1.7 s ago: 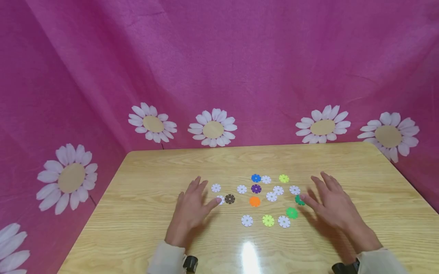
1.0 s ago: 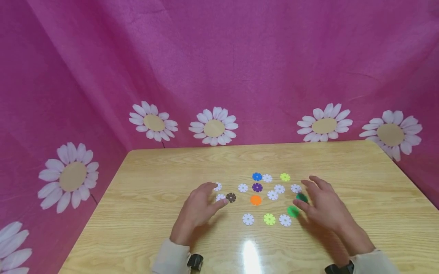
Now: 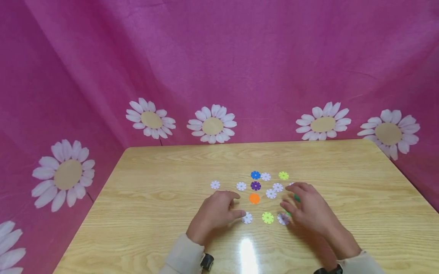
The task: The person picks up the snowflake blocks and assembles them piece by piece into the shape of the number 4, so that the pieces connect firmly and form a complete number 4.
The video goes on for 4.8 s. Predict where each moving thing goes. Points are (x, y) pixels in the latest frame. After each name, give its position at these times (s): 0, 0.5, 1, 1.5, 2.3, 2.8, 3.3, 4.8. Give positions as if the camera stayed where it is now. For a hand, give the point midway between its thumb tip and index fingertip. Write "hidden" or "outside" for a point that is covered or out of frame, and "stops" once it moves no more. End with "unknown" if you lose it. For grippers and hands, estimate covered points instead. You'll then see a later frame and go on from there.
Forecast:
yellow snowflake block: (268, 218) (268, 218) (268, 218) (268, 218) (267, 217) (266, 217) (267, 216) (259, 212)
left hand: (245, 203) (245, 216) (248, 216) (249, 216) (246, 213) (245, 211) (245, 209) (250, 208)
right hand: (283, 193) (278, 198) (273, 202) (268, 212) (268, 216) (267, 216) (267, 214) (261, 209)

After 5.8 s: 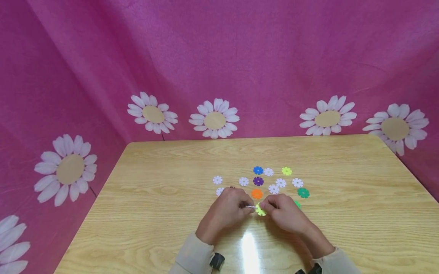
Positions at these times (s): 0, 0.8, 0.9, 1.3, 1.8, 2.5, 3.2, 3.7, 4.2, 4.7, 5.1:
white snowflake block: hidden hidden hidden hidden hidden (285, 215) (285, 215) (285, 214) (285, 214) (285, 213) (277, 207)
right hand: (262, 205) (261, 206) (261, 206) (258, 207) (263, 203) (275, 201) (284, 210) (283, 211) (284, 213) (283, 212) (274, 205)

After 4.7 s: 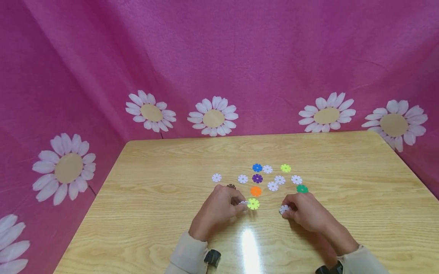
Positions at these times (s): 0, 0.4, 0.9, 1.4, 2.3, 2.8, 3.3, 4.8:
yellow snowflake block: (253, 204) (254, 204) (254, 204) (254, 204) (252, 203) (251, 203) hidden (236, 204)
white snowflake block: (284, 209) (276, 204) (266, 202) (264, 201) (262, 201) (260, 202) (255, 203) (250, 203)
right hand: (282, 208) (273, 202) (264, 200) (263, 199) (260, 199) (257, 201) (254, 202) (291, 198)

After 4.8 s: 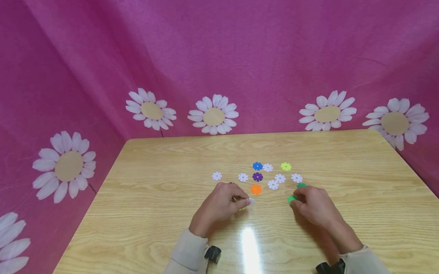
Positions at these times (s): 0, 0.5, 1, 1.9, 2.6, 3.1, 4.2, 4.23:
light green snowflake block: (292, 200) (293, 201) (293, 201) (279, 196) (265, 201) (262, 203) stops
right hand: (292, 196) (293, 198) (292, 199) (280, 197) (269, 199) (265, 200) stops

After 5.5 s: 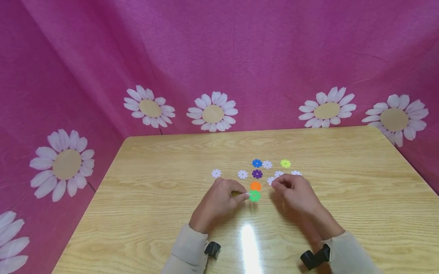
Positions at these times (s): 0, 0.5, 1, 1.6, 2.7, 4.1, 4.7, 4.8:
white snowflake block: (271, 181) (271, 181) (271, 181) (271, 181) (274, 185) (263, 189) stops
right hand: (274, 182) (274, 178) (272, 178) (271, 180) (274, 185) (262, 189) stops

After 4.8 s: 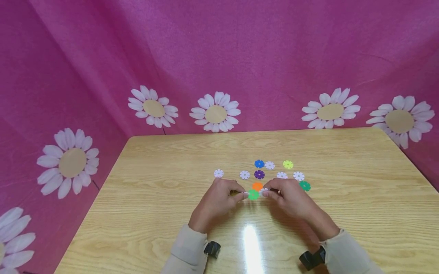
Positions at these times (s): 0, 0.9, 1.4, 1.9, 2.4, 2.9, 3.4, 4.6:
light green snowflake block: (254, 195) (255, 195) (252, 194) (252, 192) (252, 194) (247, 196) (244, 198) (237, 200)
white snowflake block: (264, 191) (263, 191) (261, 190) (261, 189) (260, 191) (256, 193) (252, 193) (245, 193)
right hand: (264, 191) (262, 190) (260, 190) (260, 190) (259, 191) (254, 192) (251, 191) (261, 188)

